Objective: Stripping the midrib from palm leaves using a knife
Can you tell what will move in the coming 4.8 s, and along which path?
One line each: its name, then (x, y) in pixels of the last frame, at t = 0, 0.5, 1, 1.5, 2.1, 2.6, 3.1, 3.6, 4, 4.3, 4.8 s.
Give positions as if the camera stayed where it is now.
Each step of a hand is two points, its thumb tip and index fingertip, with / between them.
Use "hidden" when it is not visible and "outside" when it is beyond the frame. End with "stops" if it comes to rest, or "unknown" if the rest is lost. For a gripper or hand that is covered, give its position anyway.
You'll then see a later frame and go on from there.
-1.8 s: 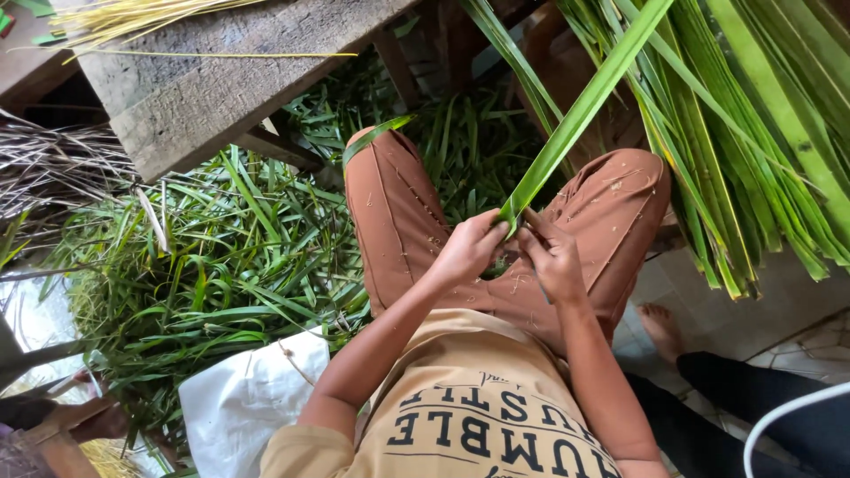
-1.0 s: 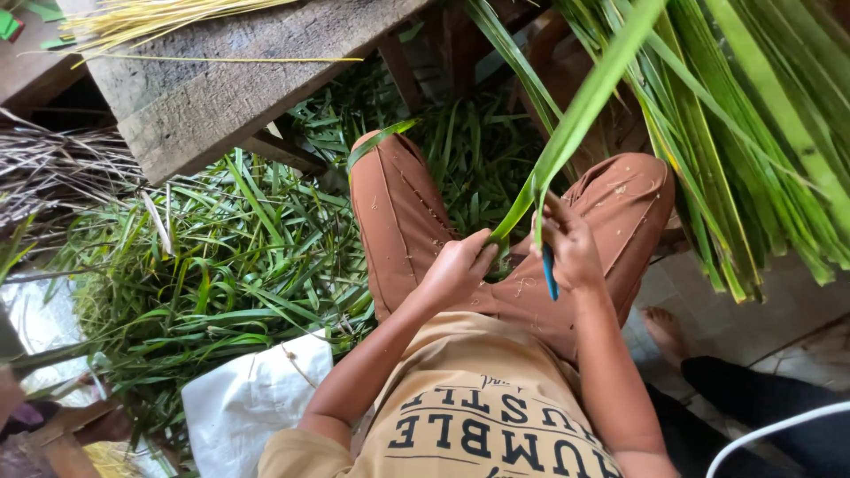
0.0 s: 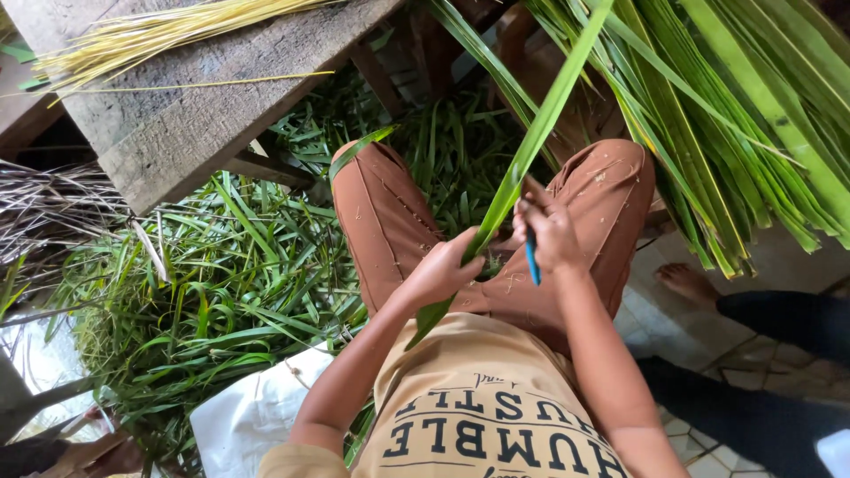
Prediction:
blue-handled knife: (527, 232) (512, 251) (521, 223) (521, 229) (506, 250) (509, 237) (504, 236) (510, 232) (531, 207) (554, 192) (484, 252)
long green palm leaf with midrib: (529, 153) (506, 180) (510, 179) (514, 176) (495, 194) (492, 206) (478, 214) (481, 217) (450, 224) (397, 222) (463, 201)
left hand: (484, 269)/(489, 236) (489, 260)/(485, 209) (445, 278)/(448, 235) (458, 264)/(461, 237) (471, 239)/(477, 230) (474, 260)/(474, 229) (458, 263)/(459, 241) (460, 243)/(472, 236) (414, 261)/(427, 251) (385, 249)/(396, 231) (458, 229)/(456, 191)
right hand: (521, 202)/(521, 172) (505, 216)/(505, 184) (516, 193)/(519, 164) (515, 200)/(518, 170) (498, 218)/(501, 187) (505, 210)/(506, 179) (495, 211)/(499, 178) (504, 205)/(509, 172) (529, 175)/(536, 142) (547, 164)/(562, 129) (471, 228)/(469, 197)

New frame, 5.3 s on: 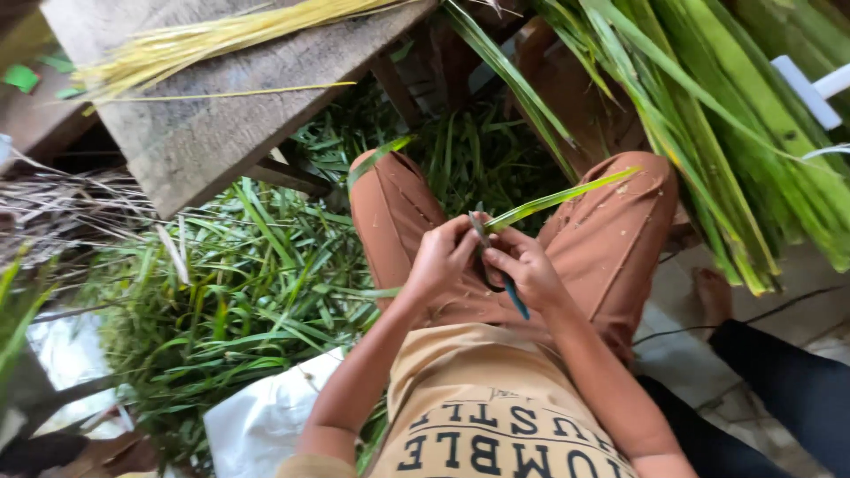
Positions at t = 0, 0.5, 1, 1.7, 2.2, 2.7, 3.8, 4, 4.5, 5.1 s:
blue-handled knife: (498, 266) (498, 259) (507, 263) (509, 259) (532, 218) (555, 164) (554, 208) (569, 204) (506, 254) (582, 207)
long green palm leaf with midrib: (485, 228) (502, 220) (502, 221) (498, 220) (458, 234) (400, 232) (449, 230) (419, 223) (478, 221) (417, 224)
left hand: (481, 234)/(482, 239) (478, 223)/(481, 236) (483, 225)/(485, 239) (484, 228)/(483, 245) (427, 258)/(429, 266) (392, 240)/(395, 250) (425, 254)/(442, 245) (412, 242)/(423, 224) (458, 238)/(466, 241) (404, 240)/(416, 241)
right hand: (486, 248)/(483, 234) (487, 250)/(482, 238) (500, 248)/(494, 221) (503, 238)/(498, 205) (531, 189)/(531, 153) (549, 158)/(565, 121) (551, 179)/(557, 143) (568, 177)/(581, 144) (498, 233)/(495, 195) (582, 174)/(586, 144)

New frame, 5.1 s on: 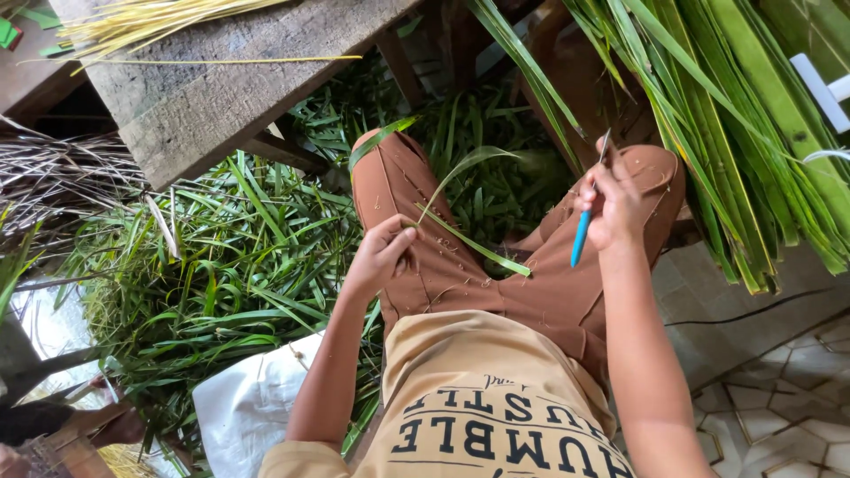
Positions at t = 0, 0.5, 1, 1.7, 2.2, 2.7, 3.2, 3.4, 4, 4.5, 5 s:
blue-handled knife: (591, 202) (519, 237) (517, 222) (525, 241) (521, 255) (505, 255) (517, 252) (527, 237) (503, 252) (557, 211) (521, 261)
long green palm leaf with midrib: (424, 215) (474, 219) (478, 224) (487, 208) (486, 195) (514, 210) (517, 198) (508, 207) (496, 197) (491, 218) (496, 212)
left hand: (410, 231)/(422, 231) (457, 239)/(463, 240) (467, 239)/(470, 239) (475, 223)/(480, 228) (466, 218)/(467, 220) (480, 218)/(481, 232) (494, 228)/(496, 224) (485, 240)/(486, 238) (465, 233)/(470, 227) (462, 249)/(465, 254) (473, 240)/(481, 260)
right hand: (592, 168)/(598, 138) (510, 205)/(508, 169) (511, 186)/(513, 159) (519, 209)/(514, 176) (516, 221)/(509, 181) (496, 234)/(492, 225) (505, 225)/(498, 219) (523, 207)/(514, 182) (492, 228)/(488, 198) (556, 178)/(558, 144) (510, 228)/(504, 195)

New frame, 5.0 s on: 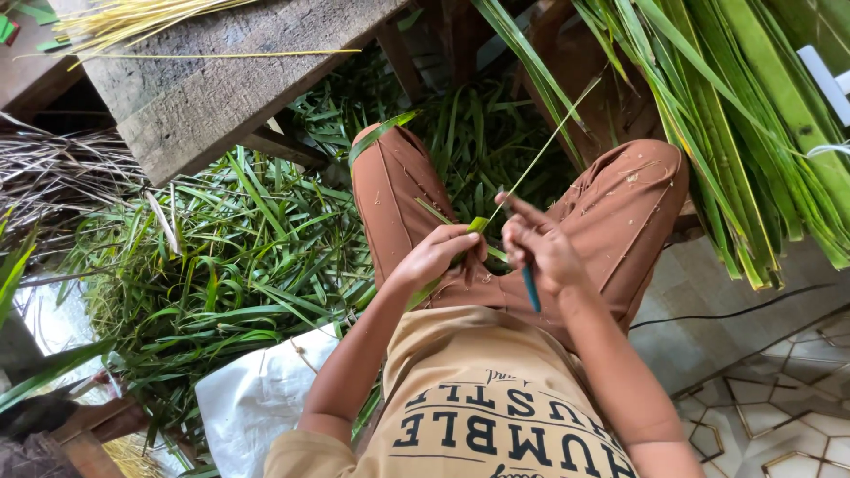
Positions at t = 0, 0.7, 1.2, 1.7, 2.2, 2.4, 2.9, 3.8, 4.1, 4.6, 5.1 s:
blue-handled knife: (522, 258) (516, 261) (531, 252) (519, 266) (514, 261) (518, 256) (526, 250) (587, 192) (512, 246) (556, 216) (515, 260)
long green palm leaf with midrib: (498, 208) (511, 197) (505, 190) (519, 179) (548, 177) (556, 177) (562, 163) (520, 162) (536, 153) (543, 170) (546, 161)
left hand: (474, 236)/(482, 256) (487, 234)/(491, 245) (469, 237)/(474, 239) (485, 224)/(483, 226) (488, 227)/(492, 235) (492, 221)/(493, 237) (495, 223)/(504, 224) (448, 240)/(461, 242) (478, 217)/(488, 209) (472, 245)/(486, 240) (476, 230)/(483, 245)
right hand: (512, 224)/(506, 191) (506, 228)/(500, 196) (523, 219)/(517, 180) (509, 232)/(505, 197) (505, 234)/(497, 214) (507, 234)/(504, 225) (515, 226)/(509, 206) (586, 158)/(587, 123) (504, 225)/(502, 190) (553, 183)/(549, 151) (506, 232)/(503, 198)

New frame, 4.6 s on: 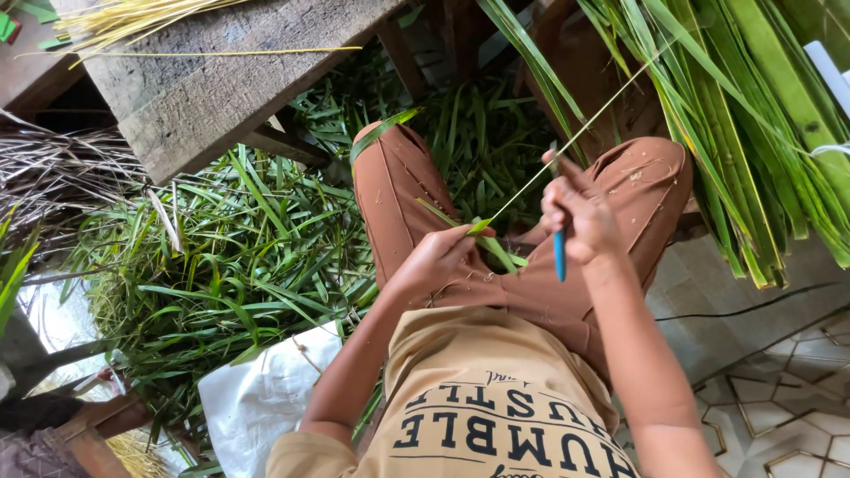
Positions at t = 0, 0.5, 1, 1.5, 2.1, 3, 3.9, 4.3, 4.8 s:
blue-handled knife: (558, 215) (517, 260) (574, 222) (559, 227) (529, 259) (529, 249) (545, 223) (539, 236) (552, 243)
long green palm leaf with midrib: (545, 169) (548, 160) (534, 151) (561, 163) (567, 153) (583, 133) (543, 134) (560, 145) (556, 146)
left hand: (473, 245)/(488, 240) (478, 230)/(485, 244) (465, 240)/(479, 230) (471, 240)/(478, 231) (494, 229)/(495, 231) (498, 228)/(504, 210) (462, 228)/(464, 195) (473, 233)/(481, 202) (468, 240)/(477, 226)
right hand: (555, 182)/(551, 150) (508, 231)/(504, 197) (575, 183)/(573, 151) (558, 196)/(554, 161) (517, 229)/(518, 219) (519, 223)/(514, 197) (538, 190)/(540, 154) (532, 205)/(526, 170) (543, 205)/(542, 166)

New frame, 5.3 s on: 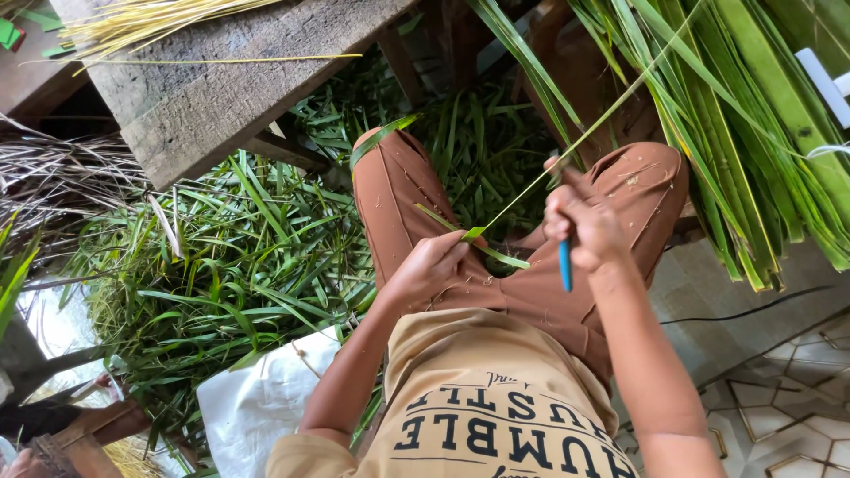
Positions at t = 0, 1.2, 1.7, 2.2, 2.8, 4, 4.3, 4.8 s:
blue-handled knife: (562, 226) (551, 232) (576, 223) (497, 271) (521, 252) (534, 233) (531, 217) (549, 206)
long green palm leaf with midrib: (564, 155) (571, 154) (538, 144) (558, 128) (579, 137) (572, 134) (554, 137) (539, 130)
left hand: (466, 248)/(467, 262) (465, 248)/(478, 235) (439, 239)/(454, 238) (479, 245)/(484, 232) (478, 243)/(481, 243) (485, 245)/(500, 226) (469, 248)/(484, 230) (456, 242)/(467, 219)
right hand: (556, 192)/(552, 157) (549, 200)/(549, 164) (584, 183)/(584, 153) (495, 262)/(496, 229) (513, 237)/(505, 207) (524, 217)/(524, 187) (526, 203)/(524, 172) (542, 192)/(546, 155)

